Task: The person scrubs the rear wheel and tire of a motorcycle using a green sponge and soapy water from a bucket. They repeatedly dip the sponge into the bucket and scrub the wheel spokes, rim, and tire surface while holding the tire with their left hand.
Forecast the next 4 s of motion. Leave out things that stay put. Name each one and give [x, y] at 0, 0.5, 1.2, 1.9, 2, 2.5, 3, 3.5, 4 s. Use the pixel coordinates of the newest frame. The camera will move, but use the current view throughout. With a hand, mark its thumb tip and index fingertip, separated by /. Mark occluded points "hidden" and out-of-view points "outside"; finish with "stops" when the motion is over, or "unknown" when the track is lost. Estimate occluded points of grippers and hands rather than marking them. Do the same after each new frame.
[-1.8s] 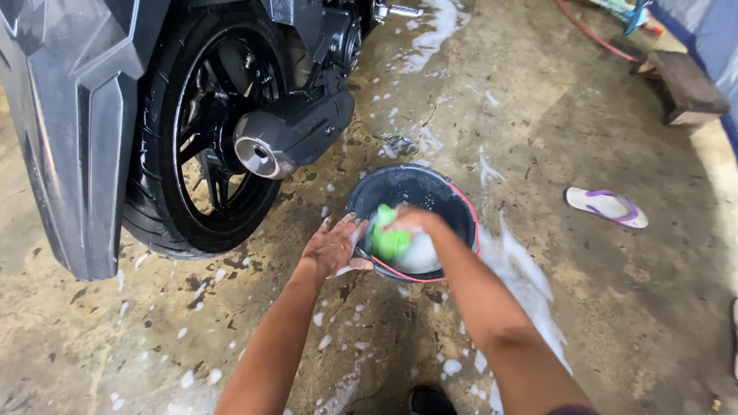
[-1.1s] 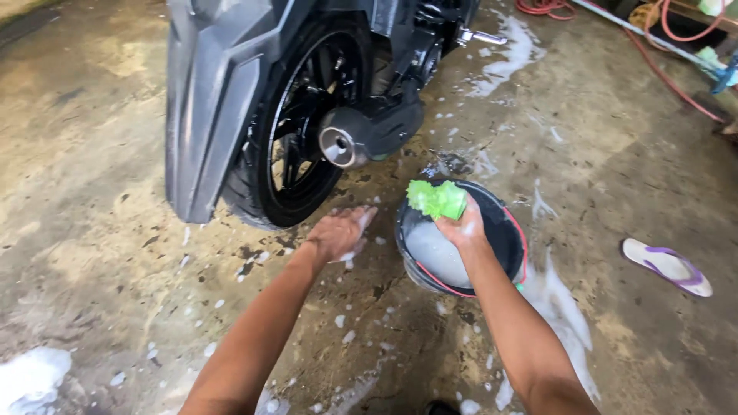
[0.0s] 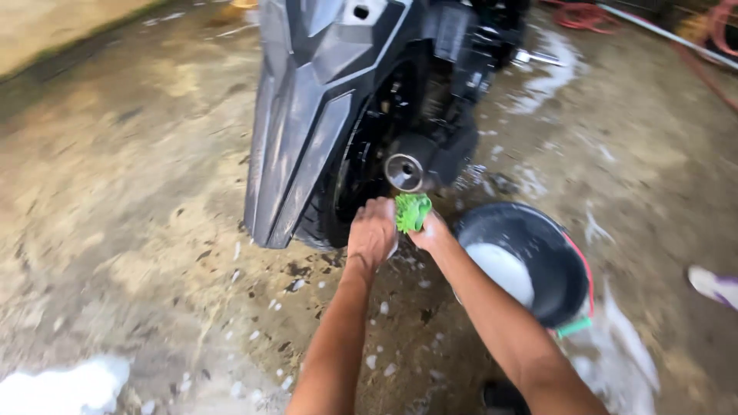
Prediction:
green sponge cloth: [412, 211] [389, 202] [364, 216] [376, 213] [377, 209] [368, 221] [370, 210] stops
black motorcycle rear wheel: [369, 144] [387, 139] [396, 130] [389, 136] stops
left hand: [390, 216]/[387, 208] [401, 216]/[399, 203] [387, 271]/[386, 226] [366, 237]/[332, 196] [361, 244]/[329, 200] [364, 246]/[328, 199] stops
right hand: [418, 202]/[412, 195] [391, 200]/[384, 191] [379, 230]/[355, 205] [378, 240]/[354, 212] [378, 238]/[358, 200] [371, 218]/[363, 212] [386, 219]/[365, 186] [379, 230]/[354, 199] [373, 227]/[357, 196]

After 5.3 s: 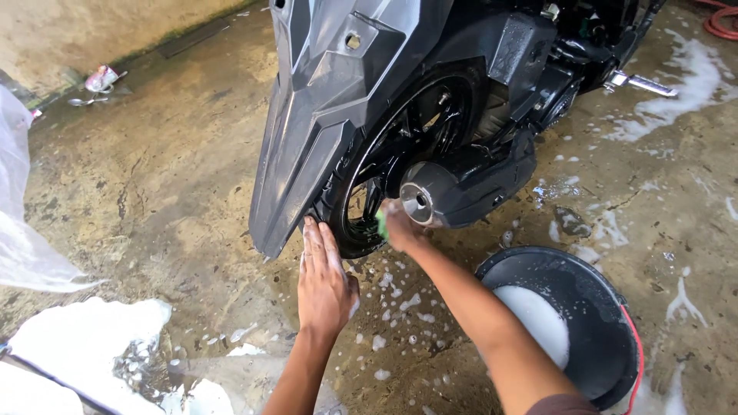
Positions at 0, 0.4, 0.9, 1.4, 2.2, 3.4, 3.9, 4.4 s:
green sponge cloth: [382, 220] [399, 222] [366, 237] [365, 225] [373, 230] [390, 214] [411, 225] [396, 220]
right hand: [375, 208]/[387, 206] [400, 204]/[410, 192] [366, 249]/[359, 236] [369, 241]/[363, 227] [373, 255]/[360, 222] [378, 240]/[386, 215] [393, 228]/[391, 217] [395, 242]/[403, 217]

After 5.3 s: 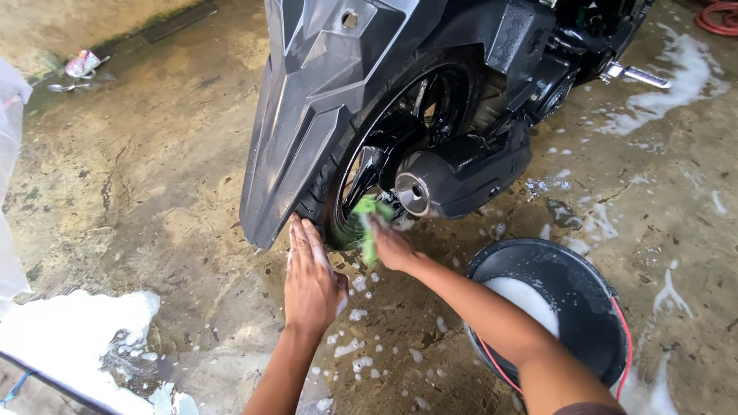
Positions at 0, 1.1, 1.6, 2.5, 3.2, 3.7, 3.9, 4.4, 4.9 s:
green sponge cloth: [370, 224] [382, 196] [374, 220] [358, 220] [346, 217] [368, 209] [380, 203] [386, 209] [376, 196]
left hand: [335, 278]/[306, 222] [332, 259]/[304, 205] [328, 261]/[302, 206] [332, 270]/[304, 213] [336, 283]/[306, 222] [321, 258]/[294, 206] [327, 257]/[306, 203] [319, 282]/[305, 224] [319, 282]/[300, 225]
right hand: [375, 239]/[366, 210] [382, 207]/[394, 202] [380, 242]/[369, 209] [368, 243]/[355, 212] [357, 236]/[346, 216] [379, 238]/[368, 221] [385, 227]/[376, 212] [363, 226]/[365, 199] [388, 229]/[378, 196]

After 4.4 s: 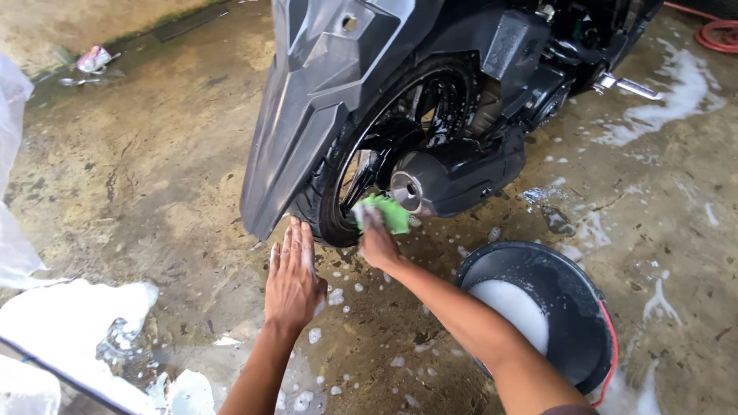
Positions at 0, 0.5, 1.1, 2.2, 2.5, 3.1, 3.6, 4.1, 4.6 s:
green sponge cloth: [384, 213] [374, 200] [388, 209] [386, 213] [378, 219] [348, 245] [374, 216] [366, 236] [357, 242]
left hand: [316, 282]/[304, 225] [315, 282]/[299, 225] [313, 279]/[299, 224] [318, 269]/[299, 215] [319, 269]/[300, 215] [316, 273]/[296, 219] [315, 273]/[299, 221] [325, 282]/[300, 226] [329, 296]/[307, 241]
right hand: [360, 228]/[363, 203] [386, 233]/[377, 200] [391, 216]/[394, 208] [371, 224]/[377, 203] [363, 234]/[351, 223] [346, 229]/[346, 207] [380, 222]/[374, 211] [369, 230]/[366, 217] [352, 228]/[350, 219]

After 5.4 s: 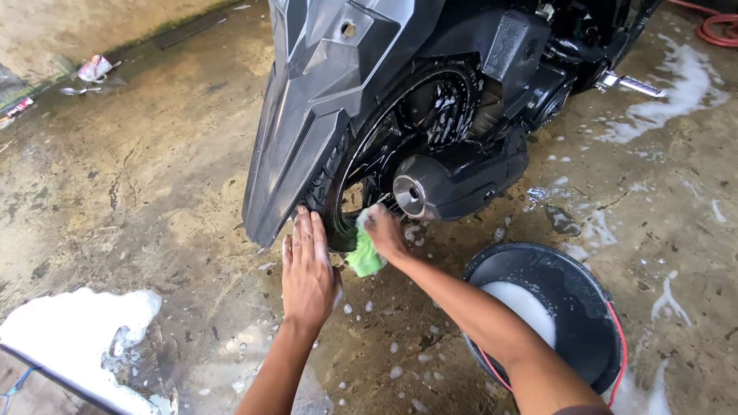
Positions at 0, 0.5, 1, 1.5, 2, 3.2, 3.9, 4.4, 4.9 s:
green sponge cloth: [366, 246] [364, 224] [381, 231] [391, 212] [364, 228] [392, 213] [358, 231] [381, 212] [366, 224]
left hand: [329, 272]/[313, 215] [329, 276]/[314, 219] [321, 287]/[318, 229] [319, 287]/[315, 229] [319, 284]/[312, 227] [328, 279]/[314, 222] [327, 276]/[311, 222] [332, 258]/[304, 205] [332, 264]/[303, 213]
right hand: [363, 222]/[363, 220] [373, 235]/[364, 219] [375, 216]/[389, 207] [406, 209]/[417, 202] [365, 231]/[362, 221] [397, 224]/[403, 216] [361, 234]/[358, 228] [387, 225]/[387, 219] [371, 234]/[363, 218]

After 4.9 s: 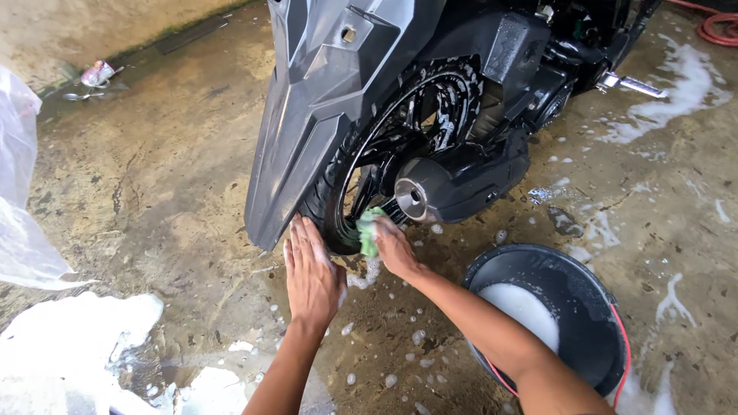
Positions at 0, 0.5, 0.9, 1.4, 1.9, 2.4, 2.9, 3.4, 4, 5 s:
green sponge cloth: [369, 229] [377, 221] [385, 220] [375, 236] [387, 203] [385, 203] [395, 219] [391, 221] [372, 243] [372, 216]
left hand: [335, 270]/[306, 219] [335, 273]/[307, 221] [335, 275]/[308, 222] [335, 280]/[310, 226] [332, 285]/[308, 228] [330, 284]/[308, 228] [327, 286]/[307, 228] [331, 285]/[310, 227] [332, 284]/[308, 230] [333, 298]/[309, 239]
right hand: [374, 239]/[365, 224] [380, 235]/[376, 220] [395, 234]/[393, 220] [365, 242]/[372, 223] [393, 228]/[391, 207] [386, 220]/[385, 202] [401, 204]/[413, 196] [386, 230]/[379, 203] [366, 242]/[367, 223] [374, 228]/[375, 213]

